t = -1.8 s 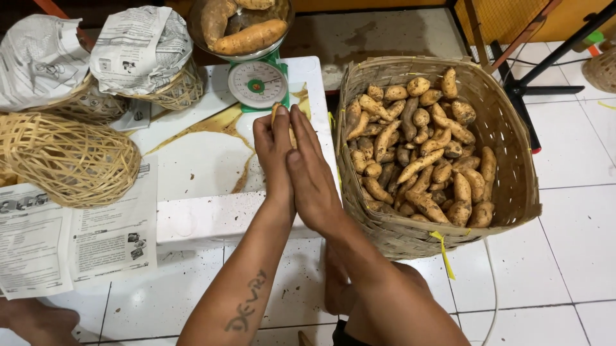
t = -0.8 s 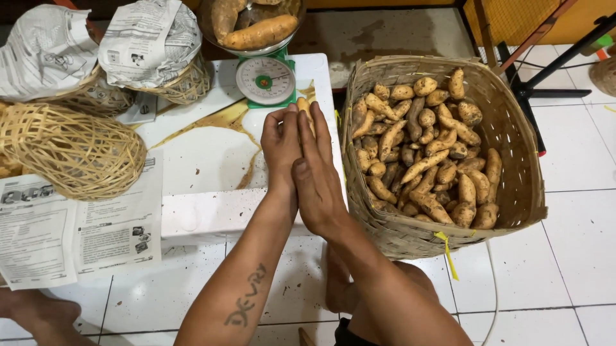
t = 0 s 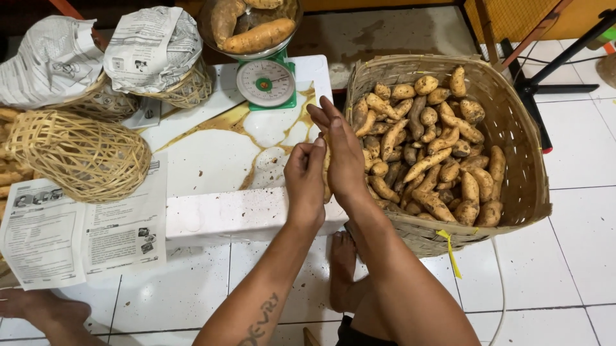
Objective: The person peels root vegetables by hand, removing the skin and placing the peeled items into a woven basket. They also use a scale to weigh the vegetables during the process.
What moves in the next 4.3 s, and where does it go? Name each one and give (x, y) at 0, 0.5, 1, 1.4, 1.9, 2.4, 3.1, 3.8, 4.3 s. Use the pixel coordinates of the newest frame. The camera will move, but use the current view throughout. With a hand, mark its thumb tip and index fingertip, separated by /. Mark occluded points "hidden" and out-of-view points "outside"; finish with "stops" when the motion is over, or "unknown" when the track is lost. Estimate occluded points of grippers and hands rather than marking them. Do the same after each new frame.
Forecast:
small yellowish sweet potato: (326, 165) (320, 142) (312, 129) (323, 133) (319, 134) (324, 119) (328, 122) (326, 126) (321, 140)
left hand: (321, 140)/(325, 154) (319, 129)/(320, 140) (297, 118)/(308, 125) (310, 128)/(316, 129) (311, 132)/(317, 131) (332, 145)/(322, 113) (329, 135)/(316, 103) (330, 140)/(310, 108) (317, 140)/(332, 144)
right hand: (339, 123)/(325, 99) (332, 131)/(324, 94) (312, 154)/(322, 110) (329, 136)/(317, 105) (323, 128)/(314, 96) (331, 130)/(321, 98) (334, 133)/(325, 101) (330, 134)/(324, 101) (327, 141)/(316, 102)

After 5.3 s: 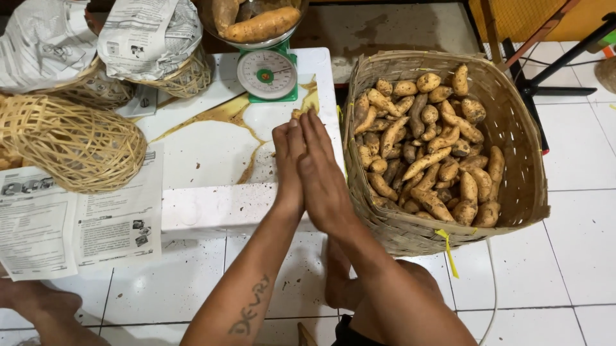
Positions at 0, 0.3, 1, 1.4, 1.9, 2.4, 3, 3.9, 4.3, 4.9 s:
small yellowish sweet potato: (297, 117) (315, 152) (322, 170) (326, 147) (317, 134) (308, 122) (320, 151) (323, 147) (337, 150) (300, 141)
left hand: (291, 124)/(300, 126) (305, 146)/(322, 159) (307, 141)/(320, 151) (317, 144)/(329, 151) (310, 128)/(311, 134) (290, 114)/(303, 127) (309, 135)/(321, 148) (308, 138)/(319, 143) (339, 165)/(333, 141) (288, 122)/(292, 113)
right hand: (304, 151)/(303, 111) (325, 147)/(301, 113) (325, 133)/(301, 115) (347, 135)/(325, 103) (313, 156)/(318, 107) (283, 176)/(298, 117) (335, 131)/(319, 105) (320, 137)/(329, 102) (360, 119)/(343, 104) (328, 130)/(312, 129)

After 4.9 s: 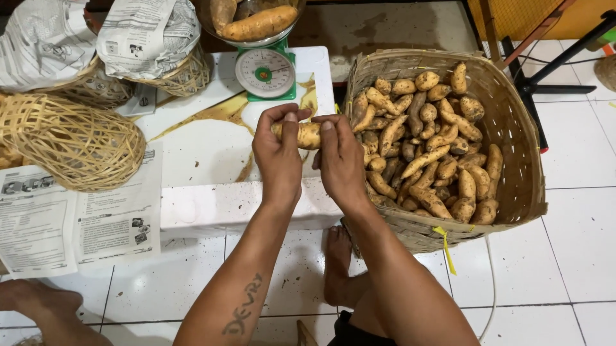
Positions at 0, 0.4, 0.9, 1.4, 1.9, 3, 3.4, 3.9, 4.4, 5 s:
small yellowish sweet potato: (301, 135) (305, 147) (287, 136) (295, 141) (302, 139) (317, 117) (326, 133) (326, 136) (309, 139) (284, 110)
left hand: (290, 115)/(294, 106) (327, 128)/(338, 123) (271, 109)/(275, 101) (277, 107)/(297, 109) (302, 122)/(309, 118) (307, 114)/(318, 111) (324, 123)/(330, 129) (317, 124)/(326, 124) (288, 123)/(305, 143) (278, 103)/(284, 97)
right hand: (330, 124)/(314, 123) (327, 133)/(320, 156) (302, 149)/(300, 135) (298, 160)/(296, 123) (318, 142)/(306, 127) (324, 118)/(316, 104) (340, 112)/(323, 105) (336, 110)/(321, 108) (311, 115)/(307, 107) (294, 127)/(285, 95)

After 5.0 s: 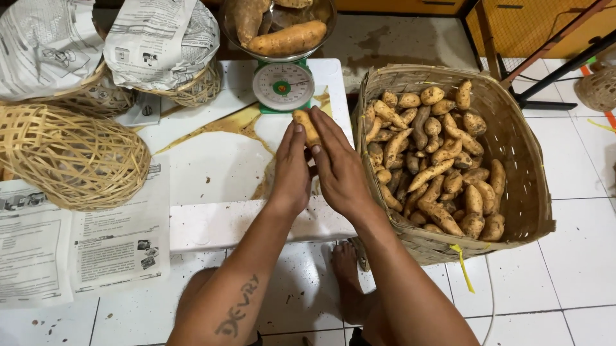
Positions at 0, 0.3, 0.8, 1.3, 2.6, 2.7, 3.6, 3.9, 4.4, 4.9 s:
small yellowish sweet potato: (306, 128) (327, 129) (326, 141) (319, 130) (337, 145) (345, 147) (335, 150) (322, 128) (313, 125) (316, 119)
left hand: (301, 121)/(301, 111) (317, 132)/(327, 123) (322, 134)/(325, 136) (312, 126)/(321, 128) (330, 131)/(336, 134) (335, 137)/(340, 141) (331, 129)/(339, 138) (310, 130)/(317, 134) (304, 124)/(307, 118) (303, 128)/(309, 124)
right hand: (319, 148)/(311, 113) (333, 134)/(328, 101) (337, 121)/(314, 113) (321, 116)/(309, 105) (346, 112)/(329, 114) (364, 109)/(340, 118) (343, 115)/(329, 91) (313, 132)/(322, 103) (306, 136)/(317, 105) (298, 143)/(310, 109)

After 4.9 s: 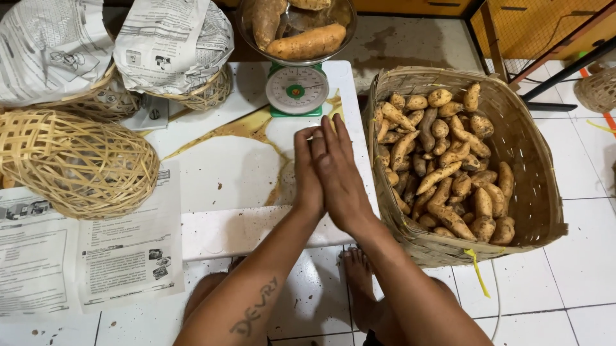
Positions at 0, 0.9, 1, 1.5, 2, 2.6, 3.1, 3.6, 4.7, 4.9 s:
small yellowish sweet potato: (332, 126) (344, 131) (342, 128) (350, 132) (352, 149) (346, 144) (348, 150) hidden (315, 122) (322, 125)
left hand: (316, 133)/(320, 129) (338, 134)/(338, 137) (338, 134)/(338, 137) (343, 138)/(345, 139) (317, 130)/(318, 130) (341, 133)/(332, 133) (341, 135)/(340, 134) (341, 136)/(343, 139) (309, 133)/(315, 134) (330, 135)/(336, 143)
right hand: (319, 152)/(326, 115) (351, 138)/(348, 103) (347, 139)/(347, 105) (360, 133)/(359, 98) (365, 127)/(348, 101) (364, 128)/(338, 114) (359, 116)/(348, 110) (346, 140)/(343, 106) (305, 171)/(313, 122) (337, 143)/(335, 101)

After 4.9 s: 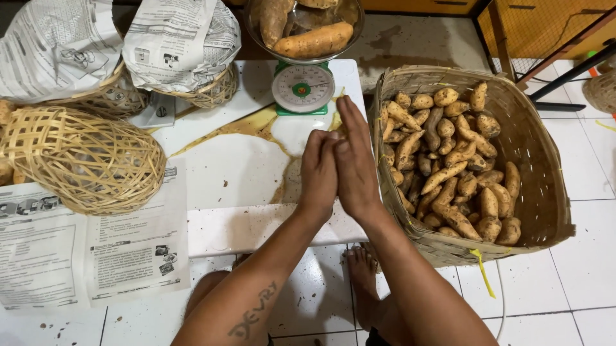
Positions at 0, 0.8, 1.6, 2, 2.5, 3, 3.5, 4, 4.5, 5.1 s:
small yellowish sweet potato: (325, 124) (352, 134) (318, 133) (324, 131) (350, 128) (351, 127) (342, 132) (344, 137) (351, 133) (359, 134)
left hand: (333, 134)/(339, 142) (334, 136)/(350, 135) (318, 120)/(320, 124) (321, 122)/(317, 114) (337, 130)/(326, 105) (335, 137)/(320, 113) (329, 138)/(318, 115) (333, 139)/(323, 117) (337, 148)/(329, 125) (340, 146)/(333, 125)
right hand: (340, 142)/(339, 100) (357, 137)/(359, 103) (324, 148)/(323, 110) (326, 150)/(328, 116) (354, 143)/(352, 118) (357, 137)/(358, 103) (346, 137)/(347, 105) (353, 142)/(353, 115) (359, 135)/(352, 109) (358, 146)/(356, 116)

